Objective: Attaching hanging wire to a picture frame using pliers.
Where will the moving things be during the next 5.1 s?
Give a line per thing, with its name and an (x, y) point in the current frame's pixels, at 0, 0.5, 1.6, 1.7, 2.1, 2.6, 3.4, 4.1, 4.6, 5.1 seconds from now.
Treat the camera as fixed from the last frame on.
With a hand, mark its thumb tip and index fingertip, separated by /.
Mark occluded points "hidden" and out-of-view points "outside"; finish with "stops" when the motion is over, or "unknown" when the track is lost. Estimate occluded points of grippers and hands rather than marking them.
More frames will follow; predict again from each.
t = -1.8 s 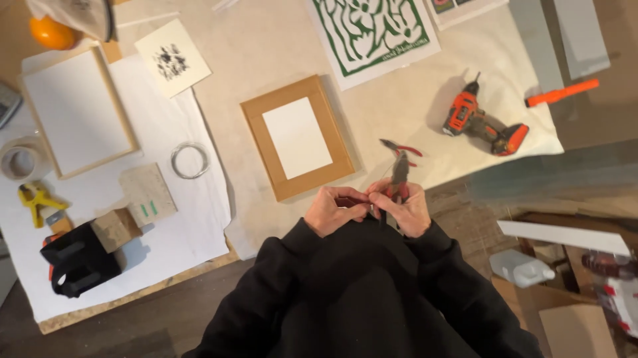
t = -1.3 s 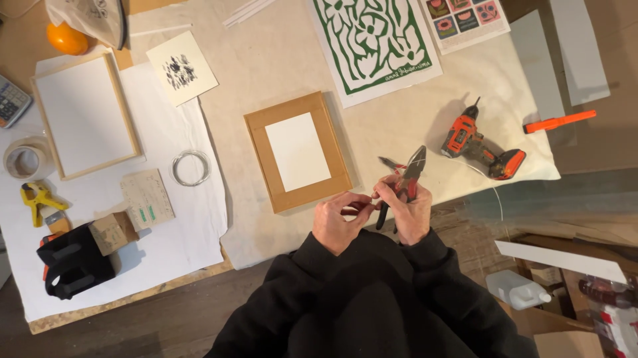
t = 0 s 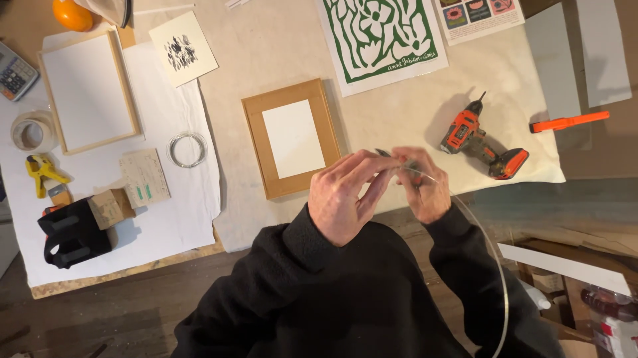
large pliers with red and black handles: (412, 171) (433, 147) (435, 148) (436, 148) (436, 149) (441, 153) (443, 154) (436, 159) (434, 160) (429, 159)
cut length of thin silver wire: (483, 231) (524, 229) (515, 206) (522, 214) (527, 214) (533, 218) (536, 224) (547, 226) (538, 208) (569, 191)
left hand: (387, 166)/(398, 166) (406, 169)/(412, 171) (415, 171)/(415, 177) (415, 172)/(416, 177) (415, 173)/(418, 176) (420, 176)/(427, 182) (429, 177)/(436, 177) (427, 173)/(433, 178) (426, 175)/(433, 187) (426, 174)/(429, 178)
right hand: (395, 166)/(394, 153) (425, 129)/(428, 112) (427, 119)/(433, 118) (430, 119)/(432, 117) (423, 117)/(429, 117) (404, 115)/(433, 130) (407, 112)/(429, 123) (388, 127)/(416, 128) (384, 127)/(413, 129) (399, 118)/(414, 143)

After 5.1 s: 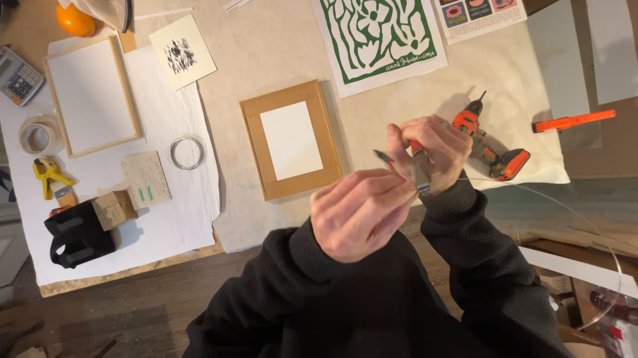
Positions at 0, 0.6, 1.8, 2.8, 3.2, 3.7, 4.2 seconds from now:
large pliers with red and black handles: (420, 163) (432, 154) (417, 150) (398, 121) (385, 127) stops
cut length of thin silver wire: (558, 203) (503, 200) (525, 169) (339, 201) (320, 174) (307, 154) (306, 154)
left hand: (408, 186)/(412, 190) (412, 191)/(411, 193) (403, 167)/(401, 180) (324, 203)/(324, 208) (255, 217)/(266, 212) (273, 190)/(269, 185) (274, 186)/(274, 183)
right hand: (388, 122)/(404, 147) (399, 106)/(422, 125) (384, 129)/(406, 129) (394, 126)/(405, 108) (297, 214)/(292, 210) (284, 177)/(284, 175) (288, 177)/(288, 176)

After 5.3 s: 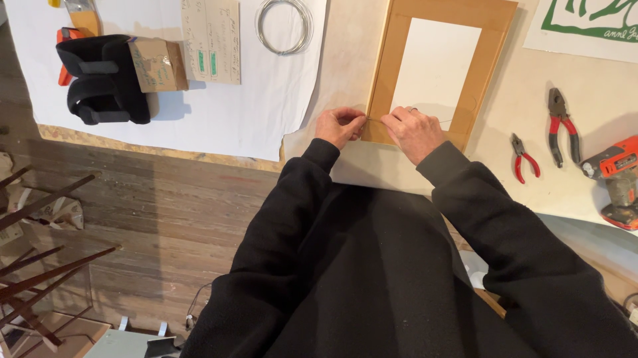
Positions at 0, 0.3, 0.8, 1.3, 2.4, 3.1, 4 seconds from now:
cut length of thin silver wire: (427, 103) (427, 104) (428, 103) (428, 102) (418, 130) stops
right hand: (390, 122)/(390, 124) (389, 121)/(390, 124) (390, 123)/(390, 124) (389, 121)/(389, 124) (468, 141)/(470, 138) (477, 138)/(480, 131) (479, 142)/(480, 135)

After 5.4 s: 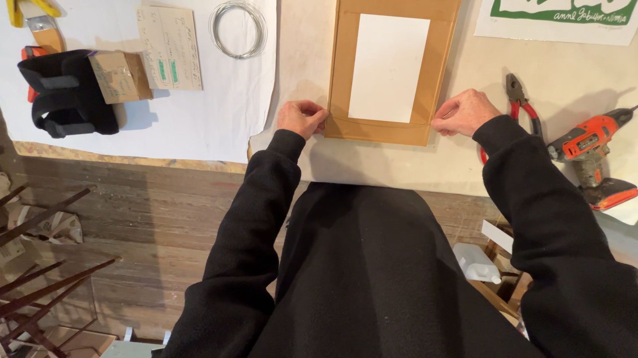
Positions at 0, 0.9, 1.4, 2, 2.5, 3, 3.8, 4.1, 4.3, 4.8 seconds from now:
small red-handled needle-nose pliers: (483, 155) (483, 155) (483, 155) (483, 155) (489, 153) (477, 160) (490, 189) (488, 193) (492, 197) (512, 189)
cut length of thin silver wire: (379, 120) (381, 121) (391, 109) (414, 83) (483, 80) (509, 113) (573, 159) (576, 167) (578, 171) (549, 129)
left hand: (327, 116)/(325, 115) (331, 114)/(329, 113) (357, 118)/(357, 111) (414, 130)/(420, 104) (437, 142)/(442, 112) (467, 157)/(478, 120) (491, 216)/(512, 175) (493, 223)/(513, 183) (496, 224)/(517, 183) (527, 218)/(530, 194)
right hand: (437, 128)/(438, 124) (437, 122)/(444, 125) (471, 18)/(475, 24) (426, 131)/(427, 126) (487, 155)/(481, 150) (469, 160)/(454, 159) (478, 197)/(483, 175) (477, 202)/(482, 184) (479, 201)/(485, 190) (575, 212)/(517, 138)

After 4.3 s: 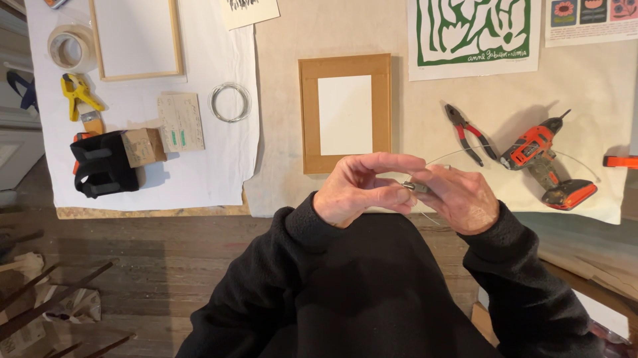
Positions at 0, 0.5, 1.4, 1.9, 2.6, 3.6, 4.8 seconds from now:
small red-handled needle-nose pliers: (419, 187) (415, 170) (412, 187) (411, 185) (413, 184) (410, 169) (423, 201)
cut length of thin silver wire: (461, 150) (424, 122) (484, 202) (495, 205) (495, 206) (513, 245) (466, 183)
left hand: (404, 194)/(415, 163) (429, 189)/(431, 173) (412, 209)/(420, 209) (412, 208)/(424, 203) (421, 205)/(425, 197) (421, 182)/(417, 190) (436, 220)/(425, 226)
right hand: (410, 192)/(414, 184) (457, 176)/(416, 136) (445, 170)/(440, 160) (450, 171)/(442, 164) (454, 175)/(446, 166) (443, 161)/(440, 153) (499, 141)/(461, 145)

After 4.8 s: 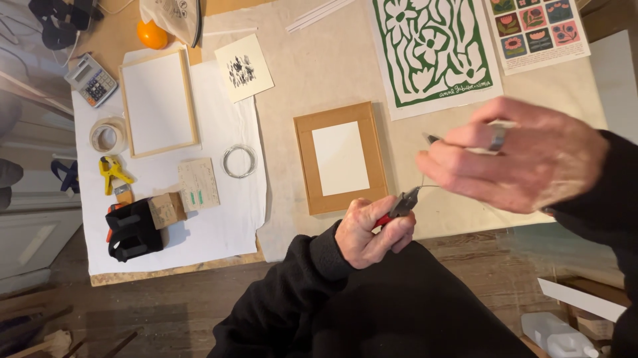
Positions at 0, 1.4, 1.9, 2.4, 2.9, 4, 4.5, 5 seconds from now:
cut length of thin silver wire: (429, 186) (417, 175) (475, 201) (408, 164) (421, 180) (426, 202) (485, 216) (428, 184)
left hand: (412, 223)/(406, 231) (410, 216)/(406, 221) (408, 220)/(401, 218) (406, 216)/(405, 216) (407, 213)/(401, 214) (409, 216)/(403, 223) (413, 221)/(399, 226) (411, 215)/(405, 218)
right hand: (447, 148)/(413, 153) (429, 198)/(437, 187) (436, 205)/(433, 192) (428, 191)/(428, 175) (431, 177)/(427, 166) (445, 187)/(440, 174) (444, 190)/(443, 208) (441, 193)/(445, 169)

